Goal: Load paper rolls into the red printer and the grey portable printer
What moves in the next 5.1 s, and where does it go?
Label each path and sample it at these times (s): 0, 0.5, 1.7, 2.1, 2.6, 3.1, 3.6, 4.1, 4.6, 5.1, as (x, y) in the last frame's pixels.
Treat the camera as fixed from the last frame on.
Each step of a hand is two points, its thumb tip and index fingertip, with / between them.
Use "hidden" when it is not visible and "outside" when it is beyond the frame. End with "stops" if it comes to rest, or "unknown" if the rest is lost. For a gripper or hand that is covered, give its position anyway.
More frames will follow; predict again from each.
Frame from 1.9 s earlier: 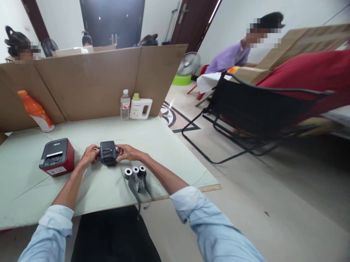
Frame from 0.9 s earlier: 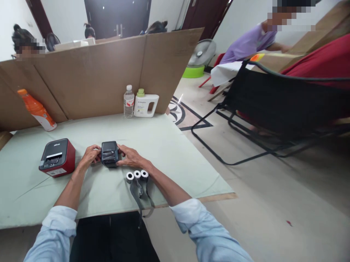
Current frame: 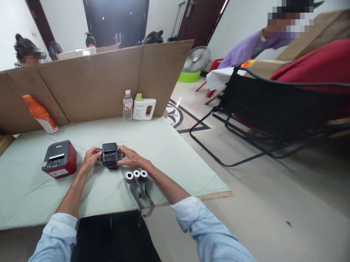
paper roll with dark strip: hidden hidden (109, 150) (112, 146) (127, 148) (146, 154) (152, 164) (154, 167) (145, 171) (131, 170)
paper roll with dark strip: (130, 178) (130, 178) (130, 178) (130, 178) (130, 178) (130, 178) (130, 178) (131, 175) (125, 174) (111, 178)
paper roll with dark strip: (137, 175) (137, 175) (137, 175) (137, 175) (137, 175) (137, 175) (137, 175) (137, 175) (131, 171) (120, 175)
paper roll with dark strip: (144, 175) (144, 175) (144, 175) (144, 175) (144, 175) (144, 175) (144, 175) (144, 175) (138, 172) (127, 178)
left hand: (104, 152)/(102, 150) (109, 150)/(110, 144) (106, 152)/(108, 149) (112, 148)/(114, 144) (127, 152)/(131, 149) (146, 158)/(151, 155) (154, 168)/(159, 163) (126, 180)/(133, 168) (125, 181)/(130, 176) (105, 183)/(116, 171)
right hand: (116, 164)/(113, 147) (117, 158)/(114, 147) (114, 147)/(106, 148) (125, 138)/(125, 142) (159, 145)/(159, 146) (184, 177)/(181, 179) (174, 194)/(170, 185) (155, 173)/(153, 162) (139, 174)/(137, 169) (128, 175)/(127, 165)

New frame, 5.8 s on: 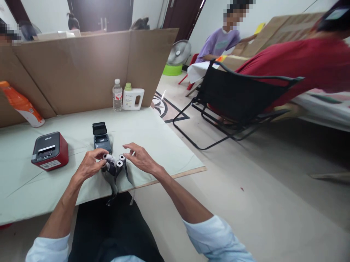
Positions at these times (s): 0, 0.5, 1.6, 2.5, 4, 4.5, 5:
paper roll with dark strip: (108, 157) (102, 153) (99, 139) (97, 139) hidden hidden hidden
left hand: (104, 160)/(109, 156) (102, 156)/(102, 151) (95, 142)/(99, 138) (90, 138)/(93, 131) (99, 155)/(96, 141) stops
right hand: (123, 155)/(120, 149) (109, 156)/(107, 155) (103, 141)/(102, 142) (100, 144)/(101, 146) (109, 152)/(105, 138) stops

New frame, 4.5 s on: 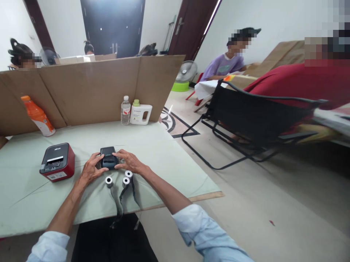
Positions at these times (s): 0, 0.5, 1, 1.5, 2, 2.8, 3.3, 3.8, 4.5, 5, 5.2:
grey portable printer: (109, 158) (109, 158) (121, 152) (137, 153) stops
red printer with black lid: (57, 162) (57, 162) (57, 162) (57, 162) (57, 162) (57, 162) (57, 162) (57, 162) (59, 164) (66, 157) (88, 153)
paper roll with dark strip: (129, 175) (129, 175) (129, 175) (129, 175) (129, 175) (122, 177) (128, 178) (123, 178) stops
paper roll with dark strip: (109, 181) (109, 181) (109, 181) (109, 181) (109, 181) (108, 183) (97, 181) (104, 184) stops
paper roll with dark strip: (126, 182) (126, 182) (126, 182) (126, 182) (126, 182) (115, 182) (116, 188) stops
left hand: (107, 168)/(104, 155) (106, 169)/(104, 154) (118, 164)/(117, 146) (132, 165)/(134, 147) (112, 156)/(112, 159) (107, 188)/(113, 183) (98, 188)/(102, 180) (102, 190)/(109, 178) (51, 171)/(47, 162) (68, 172)/(61, 156) (89, 167)/(82, 150)
right hand: (115, 167)/(111, 154) (115, 167)/(112, 152) (126, 160)/(125, 148) (141, 160)/(143, 150) (152, 154)/(150, 152) (123, 170)/(124, 179) (128, 171)/(124, 177) (126, 171)/(122, 178) (80, 169)/(81, 155) (72, 172)/(70, 159) (94, 166)/(91, 155)

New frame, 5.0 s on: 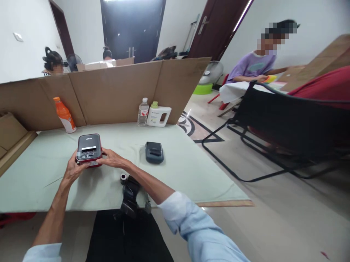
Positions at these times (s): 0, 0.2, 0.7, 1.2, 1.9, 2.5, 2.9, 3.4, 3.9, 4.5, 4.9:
red printer with black lid: (89, 150) (109, 148) (121, 150) stops
left hand: (92, 162)/(85, 148) (110, 160)/(103, 144) (119, 161)/(114, 146) (116, 162)/(111, 147) (116, 160)/(114, 148) (117, 161)/(117, 147) (117, 161)/(117, 146) (116, 161)/(115, 149) (116, 159)/(115, 155) stops
right hand: (96, 162)/(93, 151) (116, 159)/(111, 149) (129, 161)/(125, 148) (129, 161)/(126, 146) (127, 161)/(123, 150) (123, 160)/(119, 156) stops

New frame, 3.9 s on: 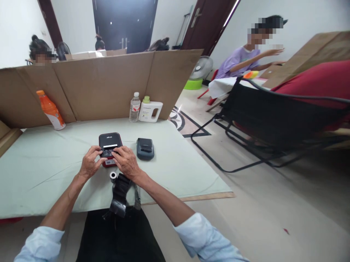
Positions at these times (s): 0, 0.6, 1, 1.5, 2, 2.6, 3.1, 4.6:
paper roll with dark strip: hidden hidden hidden hidden (109, 149) (110, 142) (119, 138) (138, 175)
left hand: (106, 158)/(104, 153) (105, 157)/(103, 153) (104, 156)/(102, 152) (102, 152)/(102, 145) (102, 151)/(109, 147) (109, 148)/(111, 145) (119, 143)/(121, 141) (111, 168)/(120, 165)
right hand: (114, 158)/(110, 155) (113, 158)/(109, 154) (112, 157)/(109, 154) (113, 158)/(109, 154) (110, 155)/(109, 150) (111, 137)/(113, 143) (133, 134)/(133, 137) (151, 200)/(153, 205)

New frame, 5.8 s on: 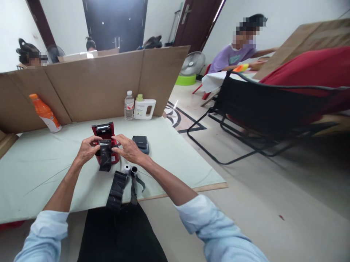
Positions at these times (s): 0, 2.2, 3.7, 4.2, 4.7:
right hand: (114, 149)/(109, 139) (113, 153)/(106, 152) (108, 161)/(105, 154) (115, 159)/(111, 145) (115, 158)/(112, 143)

